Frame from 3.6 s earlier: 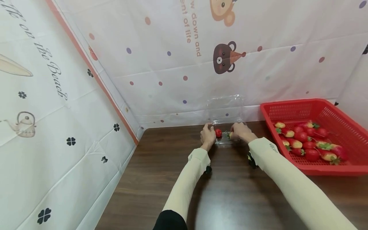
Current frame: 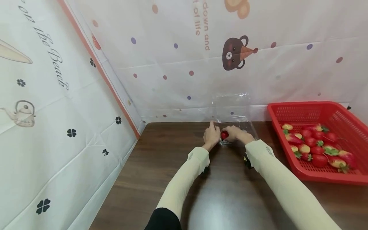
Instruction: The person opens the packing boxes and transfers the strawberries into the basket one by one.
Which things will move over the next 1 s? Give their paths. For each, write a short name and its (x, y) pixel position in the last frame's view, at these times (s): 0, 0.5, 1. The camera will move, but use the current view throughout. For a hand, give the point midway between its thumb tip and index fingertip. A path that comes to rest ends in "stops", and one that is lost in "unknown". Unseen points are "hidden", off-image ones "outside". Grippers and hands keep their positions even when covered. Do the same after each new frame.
red strawberry: (224, 135) (226, 134) (235, 127)
right hand: (226, 137) (225, 135) (237, 133)

